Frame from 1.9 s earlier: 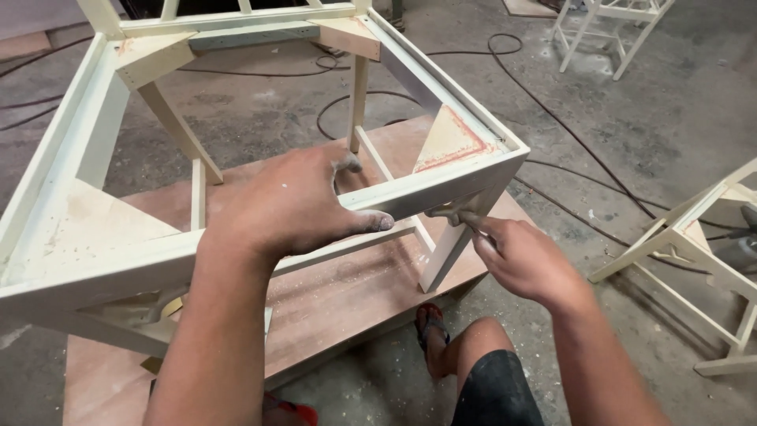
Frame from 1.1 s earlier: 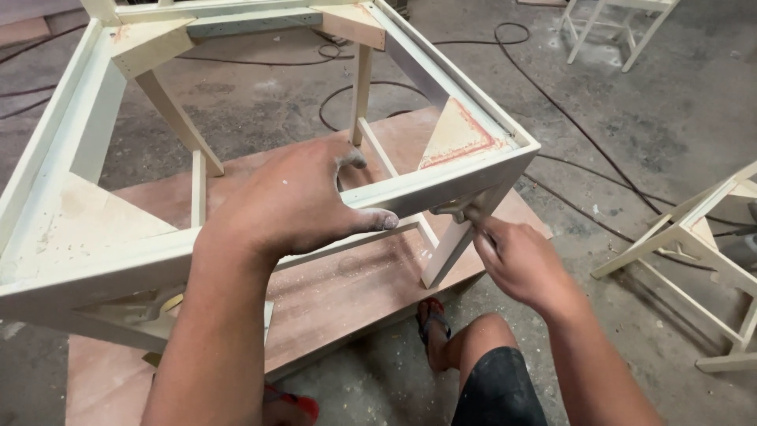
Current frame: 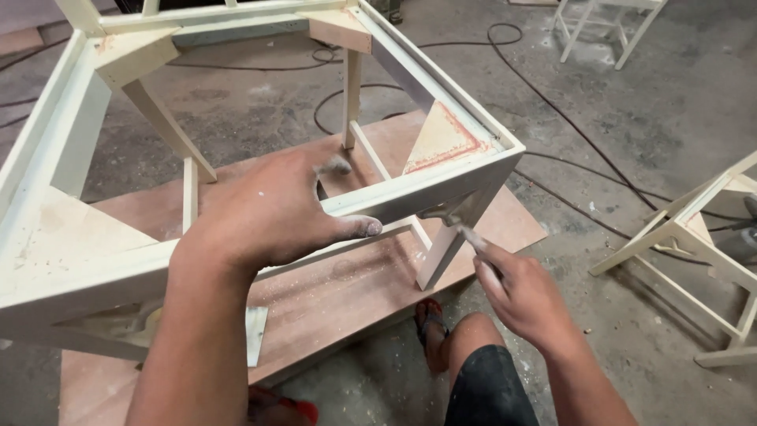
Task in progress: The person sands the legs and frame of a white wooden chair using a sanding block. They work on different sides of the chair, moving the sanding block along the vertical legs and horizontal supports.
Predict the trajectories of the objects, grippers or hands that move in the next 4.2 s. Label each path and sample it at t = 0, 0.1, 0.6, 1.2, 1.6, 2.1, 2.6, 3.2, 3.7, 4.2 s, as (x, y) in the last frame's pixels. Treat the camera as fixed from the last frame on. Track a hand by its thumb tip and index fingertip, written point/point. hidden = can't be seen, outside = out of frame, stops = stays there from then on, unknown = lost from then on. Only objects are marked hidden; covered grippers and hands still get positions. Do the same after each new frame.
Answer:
narrow sanding stick: (475, 243) (479, 243) (480, 246) (460, 238) (465, 241) (461, 242) (462, 241) (461, 234) (465, 240) (458, 240)
left hand: (378, 231)/(350, 149) (378, 230)/(354, 143) (381, 232)/(382, 170) (381, 229)/(344, 175) (380, 228)/(340, 177) (383, 228)/(344, 177) (381, 227)/(342, 176) (382, 230)/(347, 178) (382, 230)/(356, 181) (387, 229)/(345, 174)
right hand: (474, 256)/(460, 223) (475, 252)/(460, 222) (487, 264)/(469, 235) (459, 244)/(451, 234) (466, 250)/(450, 226) (462, 251)/(449, 234) (469, 256)/(449, 220) (463, 255)/(452, 233) (461, 251)/(448, 222) (460, 248)/(448, 226)

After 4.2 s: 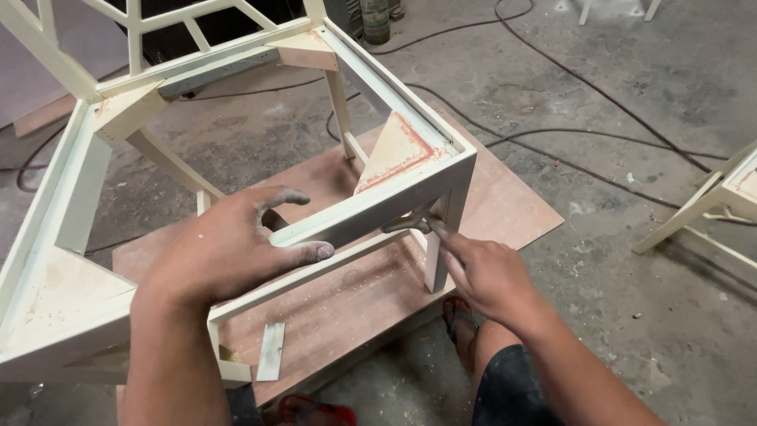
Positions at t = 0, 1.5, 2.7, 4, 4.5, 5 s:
narrow sanding stick: (444, 243) (431, 241) (428, 240) (426, 246) (440, 239) (433, 239)
left hand: (335, 251)/(303, 198) (334, 251)/(314, 206) (332, 251)/(309, 205) (335, 250)/(324, 217) (333, 251)/(319, 214) (333, 251)/(313, 207)
right hand: (445, 251)/(434, 229) (420, 240)/(406, 229) (414, 239)/(407, 222) (415, 261)/(416, 233) (427, 241)/(422, 217) (418, 241)/(421, 217)

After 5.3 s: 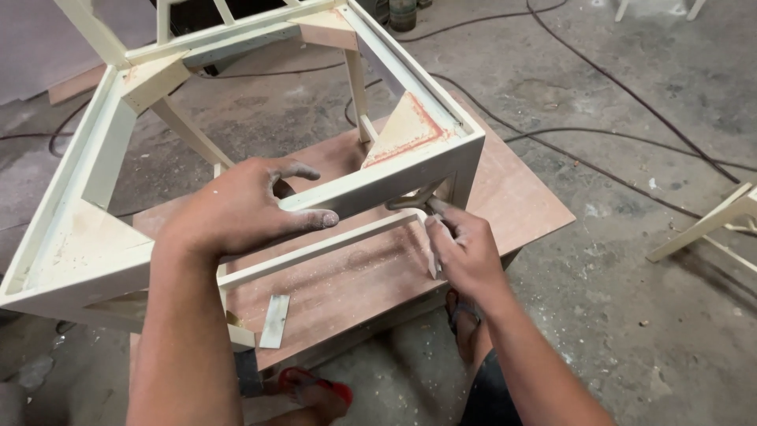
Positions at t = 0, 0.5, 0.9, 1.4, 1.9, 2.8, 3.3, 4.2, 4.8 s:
narrow sanding stick: (442, 222) (444, 226) (450, 220) (457, 215) (464, 214) (353, 268) stops
wide flat whitish sanding block: (274, 321) (274, 321) (274, 321) (274, 321) (274, 321) hidden hidden (473, 227) (457, 215)
left hand: (338, 222)/(325, 185) (337, 221)/(328, 184) (335, 220)/(326, 188) (333, 219)/(320, 186) (336, 220)/(319, 177) (353, 213)/(287, 193) (350, 218)/(306, 182) (332, 219)/(308, 178) (333, 219)/(308, 175)
right hand: (429, 221)/(430, 201) (434, 220)/(433, 201) (446, 206)/(441, 195) (449, 205)/(445, 192) (462, 200)/(459, 204) (301, 308)/(294, 302) (302, 322)/(298, 314) (476, 235)/(483, 210) (449, 211)/(452, 186)

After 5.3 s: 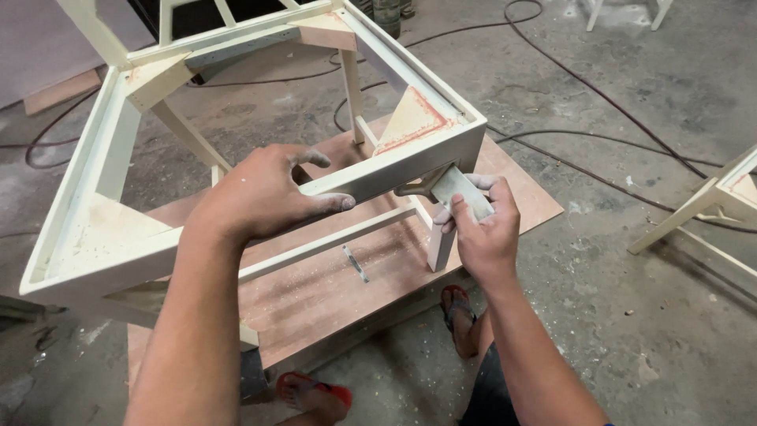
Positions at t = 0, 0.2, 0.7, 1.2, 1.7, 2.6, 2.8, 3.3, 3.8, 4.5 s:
wide flat whitish sanding block: (462, 195) (459, 199) (453, 197) (453, 196) (457, 202) (451, 198) (455, 203) (469, 206) (513, 264) (431, 314)
left hand: (353, 203)/(327, 173) (351, 203)/(329, 173) (354, 205)/(333, 165) (352, 204)/(333, 168) (346, 204)/(330, 168) (340, 212)/(328, 183) (341, 211)/(328, 184) (346, 208)/(336, 183) (357, 202)/(347, 150) (410, 220)/(420, 179)
right hand: (455, 192)/(459, 185) (454, 192)/(459, 187) (455, 193)/(457, 174) (465, 201)/(468, 181) (460, 211)/(438, 206) (456, 215)/(434, 233) (460, 219)/(443, 250) (462, 221)/(431, 224) (490, 280)/(474, 271) (422, 327)/(432, 324)

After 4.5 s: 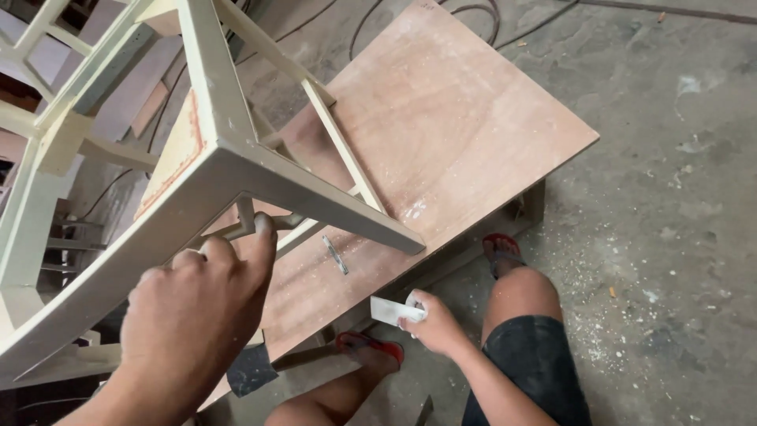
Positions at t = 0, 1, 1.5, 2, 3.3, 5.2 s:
wide flat whitish sanding block: (397, 312) (474, 215) (358, 296) hidden hidden (244, 233)
left hand: (236, 274)/(250, 210) (317, 373)/(308, 337) (341, 412)/(337, 383) (314, 362)/(319, 372) (58, 250)/(73, 238) (113, 243)/(116, 267)
right hand: (399, 321)/(412, 316) (475, 228)/(488, 229) (349, 294)/(362, 292) (333, 271)/(338, 263) (450, 156)/(451, 146) (258, 265)/(243, 224)

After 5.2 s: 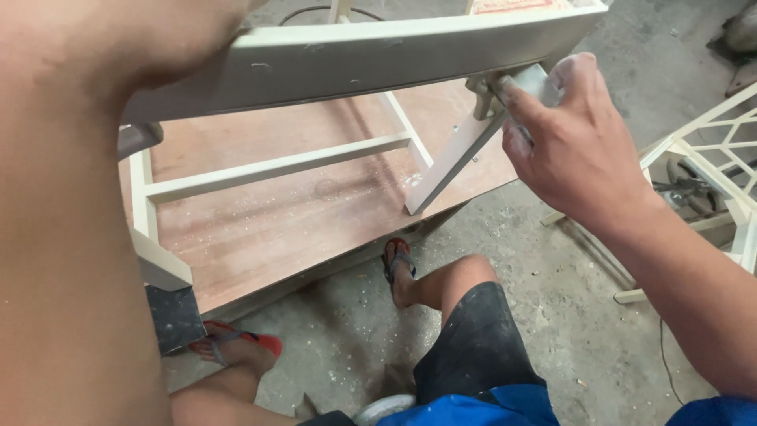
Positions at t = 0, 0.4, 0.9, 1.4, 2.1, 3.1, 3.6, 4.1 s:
wide flat whitish sanding block: (528, 90) (533, 101) (525, 99) (516, 115) (525, 96) (530, 118) (513, 110) (508, 110)
left hand: (108, 19)/(68, 61) outside/(212, 70) outside/(219, 34) outside/(208, 56) outside/(234, 41) outside/(224, 38) stops
right hand: (505, 127)/(502, 86) (513, 135)/(511, 95) (509, 137)/(508, 90) (515, 131)/(512, 76) (492, 130)/(501, 83) (520, 153)/(532, 149) (504, 114)/(505, 119) (491, 113)/(502, 96)

